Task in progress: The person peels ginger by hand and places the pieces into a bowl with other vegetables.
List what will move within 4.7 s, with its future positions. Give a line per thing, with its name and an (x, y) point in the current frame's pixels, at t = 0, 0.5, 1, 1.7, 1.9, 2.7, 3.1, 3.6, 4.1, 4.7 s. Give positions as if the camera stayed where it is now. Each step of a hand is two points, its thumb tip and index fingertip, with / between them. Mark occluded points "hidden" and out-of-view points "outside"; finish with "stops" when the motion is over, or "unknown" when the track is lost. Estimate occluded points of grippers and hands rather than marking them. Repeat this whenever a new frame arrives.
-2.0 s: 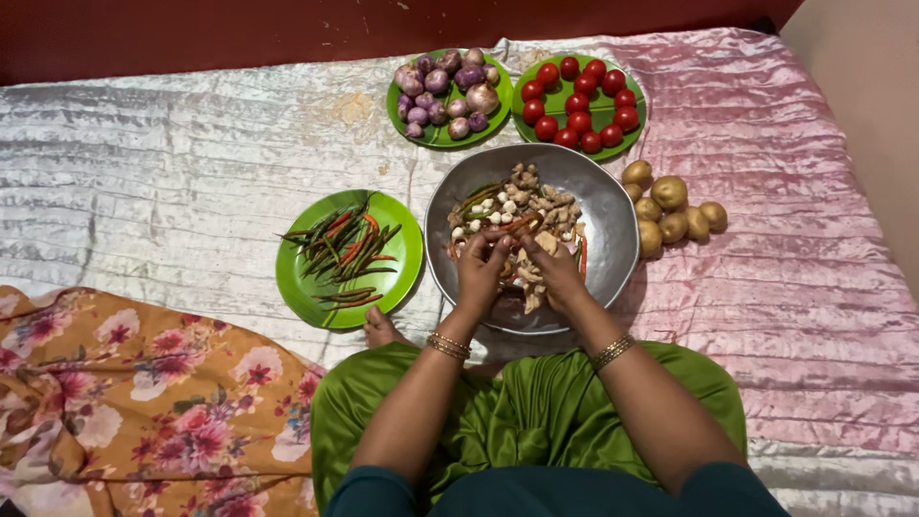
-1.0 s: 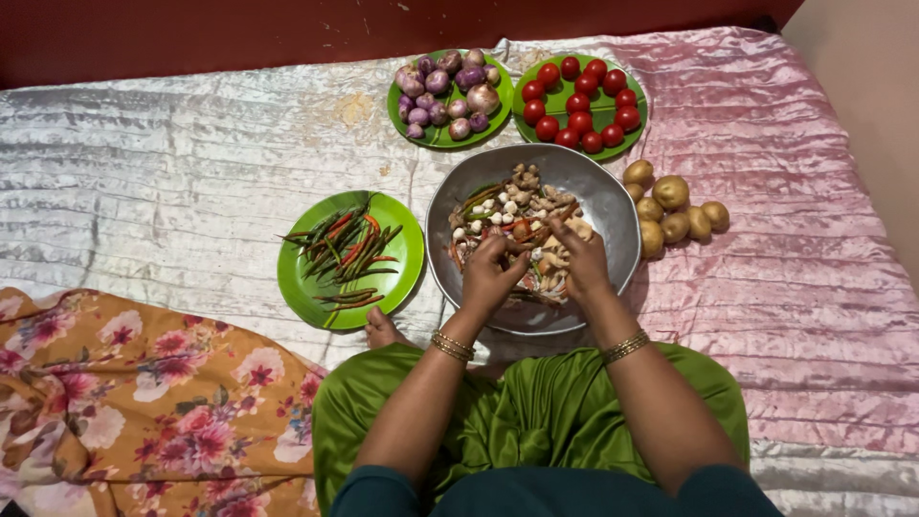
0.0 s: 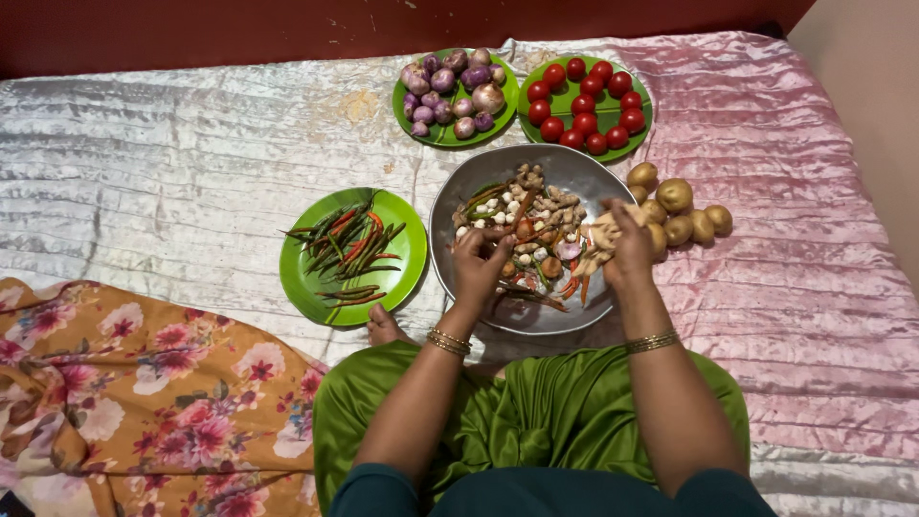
crumpled beige cloth: (609, 233) (548, 253) (558, 245) (544, 258) (547, 257) (573, 239) (583, 238) (596, 236) (601, 234) (616, 231)
long reddish-brown chili: (517, 218) (537, 227) (542, 223) (544, 223) (548, 223) (559, 224) (564, 225) (567, 229) (561, 234) (368, 222)
left hand: (512, 240)/(506, 241) (524, 253)/(519, 250) (525, 256)/(518, 254) (518, 250)/(518, 245) (520, 250)/(518, 245) (530, 251)/(524, 249) (532, 252)/(526, 253) (531, 254)/(525, 254) (530, 257)/(524, 254) (353, 240)/(352, 235)
right hand: (619, 199)/(604, 202) (529, 243)/(537, 237) (541, 229)/(558, 226) (520, 250)/(517, 243) (528, 245)/(525, 237) (556, 226)/(555, 218) (569, 220)/(575, 214) (590, 214)/(595, 202) (601, 211)/(594, 206) (615, 207)/(615, 205)

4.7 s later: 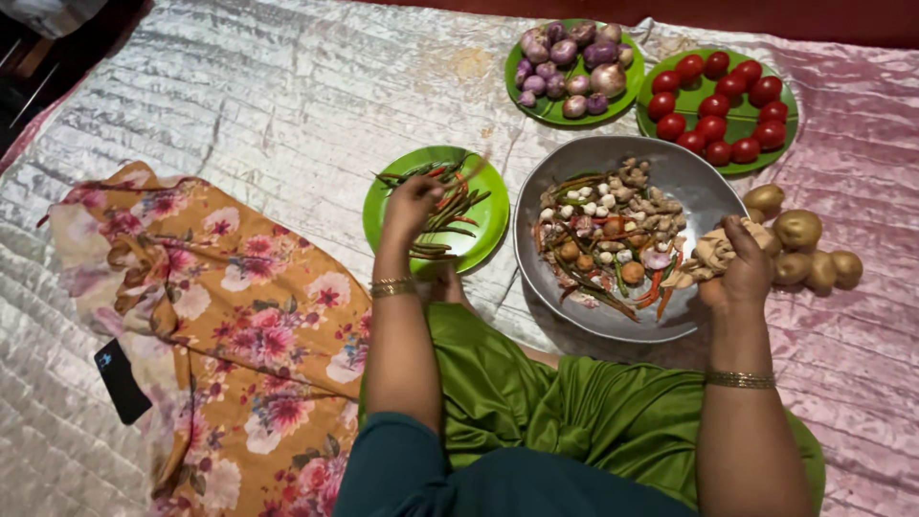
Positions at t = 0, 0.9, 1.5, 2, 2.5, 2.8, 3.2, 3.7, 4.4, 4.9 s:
crumpled beige cloth: (725, 247) (683, 249) (602, 296) (617, 254) (653, 245) (662, 238) (673, 232) (621, 256) (649, 246) (673, 240)
long olive-green chili: hidden hidden hidden (583, 252) (606, 235) (615, 231) (611, 228) (612, 233) (613, 234) (623, 232)
left hand: (444, 192)/(443, 187) (421, 209)/(407, 194) (540, 226)/(537, 211) (560, 259)/(578, 227) (582, 256)/(581, 211) (579, 253)/(581, 240) (572, 246)/(571, 237) (575, 247)/(572, 241) (585, 252)/(582, 245) (580, 250)/(580, 243)
right hand: (732, 220)/(733, 218) (671, 230)/(674, 224) (586, 305)/(587, 290) (602, 266)/(605, 260) (636, 244)/(631, 236) (649, 231)/(648, 223) (661, 222)/(657, 214) (596, 246)/(596, 239) (641, 218)/(638, 210) (678, 212)/(665, 210)

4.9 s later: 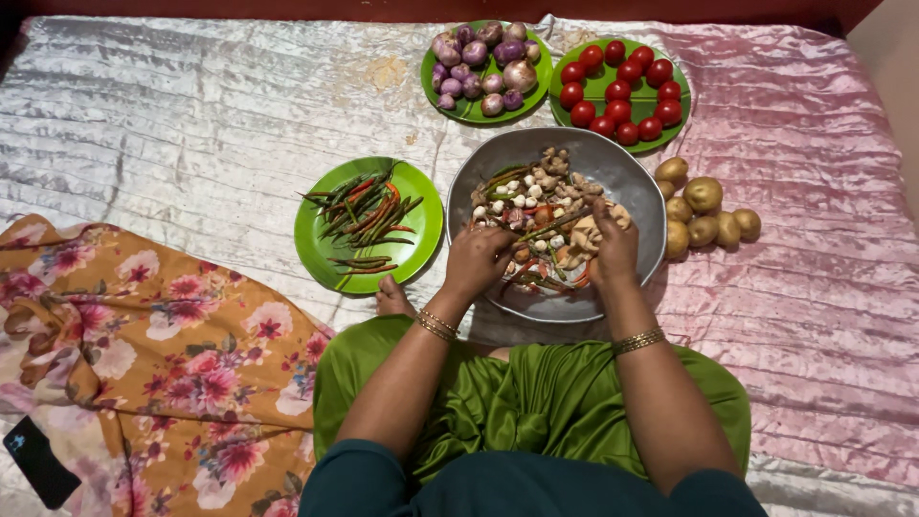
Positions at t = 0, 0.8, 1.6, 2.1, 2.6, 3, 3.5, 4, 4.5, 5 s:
crumpled beige cloth: (599, 227) (543, 250) (561, 239) (573, 236) (583, 233) (589, 231) (597, 228) (618, 219) (538, 252) (552, 243)
left hand: (516, 248)/(515, 241) (518, 251)/(517, 240) (526, 257)/(513, 260) (530, 257)/(514, 261) (529, 257)/(518, 260) (528, 255)/(519, 258) (527, 256)/(517, 260) (516, 249)/(510, 249) (514, 248)/(515, 239) (515, 246)/(514, 239)
right hand: (599, 200)/(588, 200) (524, 243)/(528, 218) (552, 220)/(542, 224) (569, 213)/(557, 218) (578, 211)/(568, 209) (582, 211)/(575, 204) (594, 210)/(591, 203) (629, 195)/(619, 194) (521, 238)/(519, 243) (538, 228)/(541, 221)

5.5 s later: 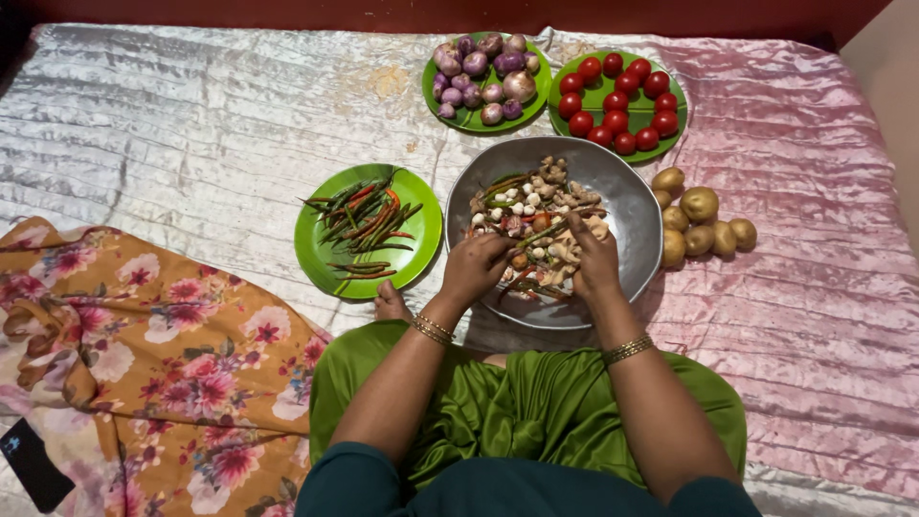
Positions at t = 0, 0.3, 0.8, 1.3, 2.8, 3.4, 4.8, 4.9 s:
crumpled beige cloth: (580, 240) (591, 235) (598, 234) (602, 232) (609, 230) (607, 230) (582, 230) (579, 231)
long olive-green chili: (549, 230) (549, 229) (552, 230) (553, 228) (369, 183) (374, 194) hidden hidden
left hand: (518, 253)/(516, 245) (515, 252)/(514, 245) (513, 252)/(512, 244) (515, 251)/(510, 245) (362, 210)/(362, 211) (361, 199)/(370, 203) (491, 226)/(495, 203) (484, 224)/(493, 203)
right hand: (574, 215)/(570, 210) (589, 211)/(587, 204) (599, 206)/(597, 203) (604, 207)/(603, 203) (603, 203)/(616, 196) (597, 205)/(610, 196) (561, 226)/(566, 226) (557, 229)/(563, 230)

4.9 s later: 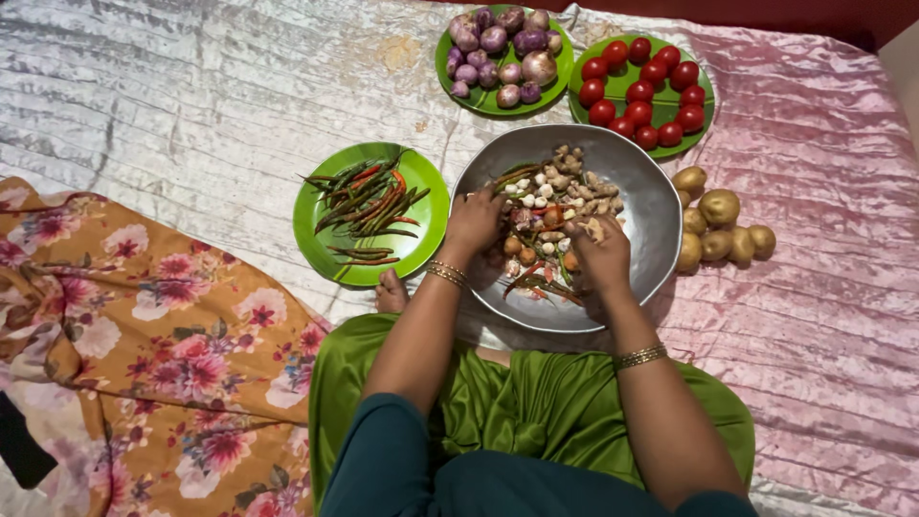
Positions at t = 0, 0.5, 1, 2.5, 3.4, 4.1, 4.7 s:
crumpled beige cloth: (592, 230) (584, 233) (598, 237) (625, 285) (543, 297) (618, 305) (651, 261)
slender green chili: hidden (509, 203) (534, 193) (572, 273) (522, 298) (597, 314) (632, 251)
left hand: (492, 216)/(503, 195) (496, 215)/(500, 209) (533, 194)/(532, 187) (542, 279)/(546, 271) (519, 294)/(522, 282) (609, 331)/(596, 314) (635, 267)/(627, 254)
right hand: (569, 227)/(575, 228) (561, 232)/(569, 232) (627, 208)/(617, 205) (599, 284)/(608, 273) (537, 303)/(538, 289) (618, 337)/(610, 316) (634, 262)/(649, 245)

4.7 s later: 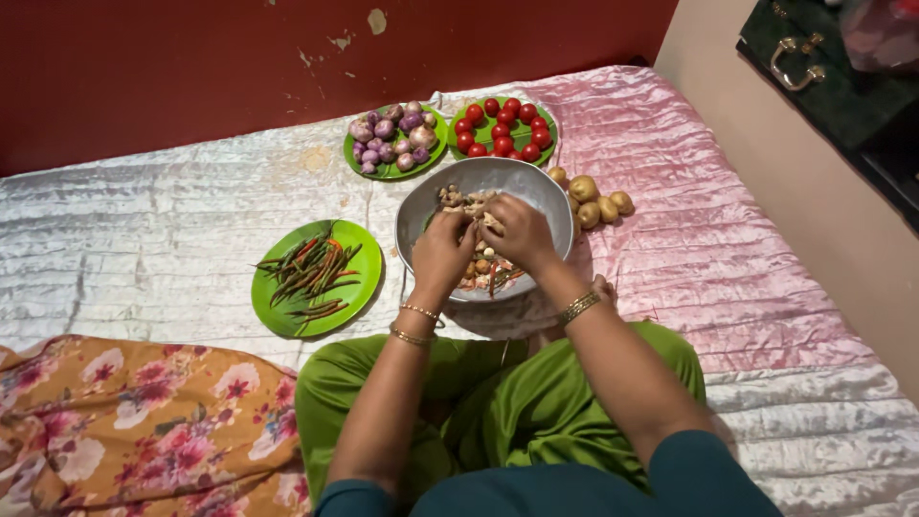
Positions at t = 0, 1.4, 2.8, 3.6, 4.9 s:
crumpled beige cloth: (491, 221) (489, 213) (472, 212) (471, 226) (508, 204)
slender green chili: (472, 217) (463, 216) (457, 221) (447, 224) (288, 245)
left hand: (475, 225)/(469, 220) (452, 233)/(462, 227) (454, 240)/(455, 225) (439, 234)/(447, 226) (287, 254)/(283, 261)
right hand: (480, 225)/(485, 210) (475, 214)/(480, 200) (460, 221)/(466, 193) (461, 232)/(455, 223) (494, 201)/(497, 199)

